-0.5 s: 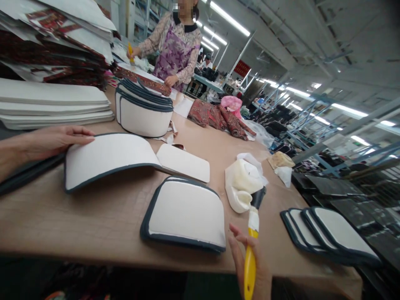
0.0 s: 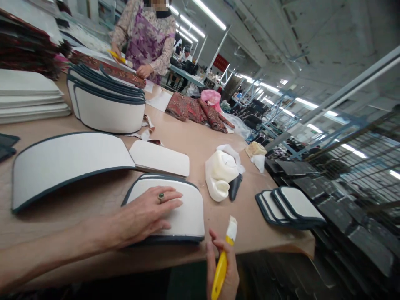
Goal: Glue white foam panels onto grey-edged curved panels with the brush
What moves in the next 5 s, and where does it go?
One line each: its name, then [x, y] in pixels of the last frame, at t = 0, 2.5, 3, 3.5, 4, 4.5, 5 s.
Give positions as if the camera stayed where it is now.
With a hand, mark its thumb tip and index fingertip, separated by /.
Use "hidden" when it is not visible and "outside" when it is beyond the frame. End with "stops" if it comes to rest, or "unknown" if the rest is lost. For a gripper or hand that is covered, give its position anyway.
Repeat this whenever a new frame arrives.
yellow-handled glue brush: [224, 257] hidden [234, 206] [224, 209] [217, 211] [181, 216] [205, 211]
white foam panel: [169, 208] [186, 217] [181, 217] [174, 217] [167, 218] stops
left hand: [164, 219]/[179, 208] [149, 230]/[153, 183] [151, 228]/[161, 194] [151, 227]/[161, 197] [154, 220]/[163, 196] [153, 222]/[163, 197] [179, 217]/[183, 204]

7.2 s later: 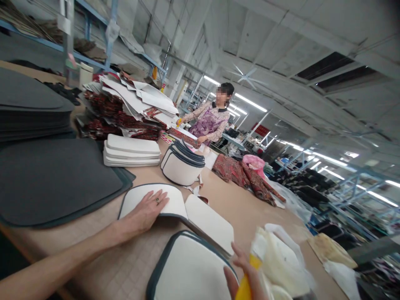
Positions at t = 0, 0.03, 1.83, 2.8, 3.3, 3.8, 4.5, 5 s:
yellow-handled glue brush: [251, 271] [244, 264] outside outside [252, 239] [213, 189] [254, 222] [208, 200]
grey-edged curved panel: [154, 201] [152, 199] [196, 271] stops
right hand: [227, 267]/[232, 264] [225, 257]/[229, 255] [302, 289]/outside outside unknown

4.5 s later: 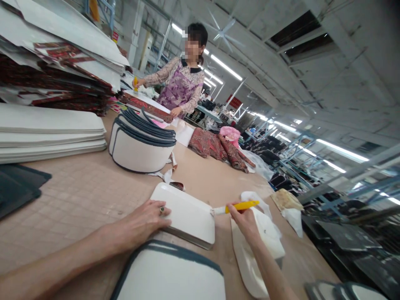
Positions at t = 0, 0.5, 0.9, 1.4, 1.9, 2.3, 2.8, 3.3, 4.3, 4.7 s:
yellow-handled glue brush: [235, 208] [176, 197] [232, 227] [229, 206] [233, 257] [178, 253] [258, 287] outside outside [281, 272]
left hand: [157, 225]/[169, 230] [154, 194]/[170, 186] [153, 196]/[169, 194] [149, 201]/[164, 207] outside outside outside outside/[177, 289] outside/[181, 278] [160, 235]/[179, 205]
right hand: [228, 203]/[230, 209] [166, 195]/[167, 201] [224, 224]/[225, 228] [222, 201]/[223, 206] [211, 253]/[210, 250] [164, 253]/[165, 261] [242, 280]/[241, 282] outside outside [269, 262]/[250, 238]

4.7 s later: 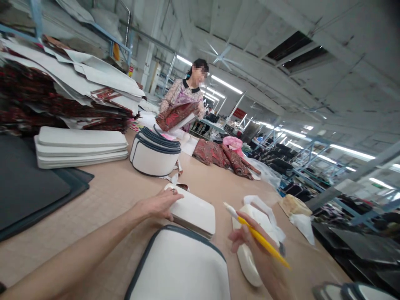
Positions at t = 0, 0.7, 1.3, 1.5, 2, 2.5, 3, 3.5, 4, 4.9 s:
yellow-handled glue brush: [255, 234] [218, 218] [219, 216] [220, 216] [228, 202] [273, 215] outside outside outside outside
white foam panel: [191, 209] [189, 210] [189, 208] [188, 208] [194, 195] [214, 184] [210, 280] [195, 299] [201, 299] [186, 274]
left hand: [170, 220]/[184, 198] [160, 208]/[179, 197] [159, 206]/[168, 205] [160, 204]/[162, 207] [170, 185]/[169, 185] [172, 175]/[175, 172] [147, 257]/[156, 220] [141, 282]/[153, 241] [144, 283]/[156, 239] [155, 252]/[152, 228]
right hand: [245, 226]/[236, 216] [211, 233]/[209, 214] [211, 228]/[210, 212] [210, 228]/[210, 210] [218, 203]/[220, 196] [248, 210]/[256, 190] [269, 299]/[280, 273] unknown

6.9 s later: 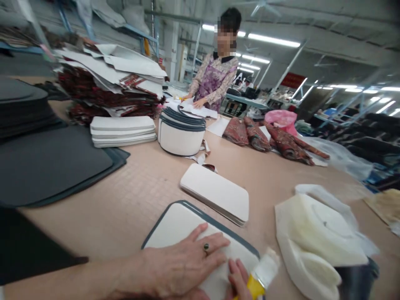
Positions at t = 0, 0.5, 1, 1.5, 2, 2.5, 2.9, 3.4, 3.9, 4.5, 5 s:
yellow-handled glue brush: hidden hidden [211, 259] [249, 283] outside [294, 291] outside outside outside [264, 287] [268, 290]
white foam panel: [197, 247] [197, 247] [197, 247] [197, 247] [197, 247] [207, 264] [198, 262] [207, 253] [205, 251] [178, 233] [178, 233]
left hand: outside/[233, 265] [165, 257]/[188, 234] [169, 259]/[193, 232] [171, 255]/[196, 235] [197, 243]/[208, 224] [185, 233]/[205, 220] [181, 231]/[197, 223] [187, 246]/[201, 230] [187, 242]/[202, 230] [184, 235]/[201, 229] [157, 154]/[162, 140]

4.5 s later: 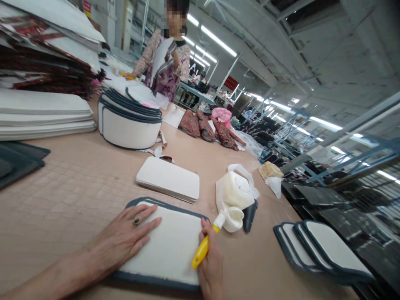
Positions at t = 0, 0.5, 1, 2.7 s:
left hand: [143, 231]/[160, 220] [101, 154]/[107, 136] [143, 206]/[155, 186] [108, 128]/[112, 130]

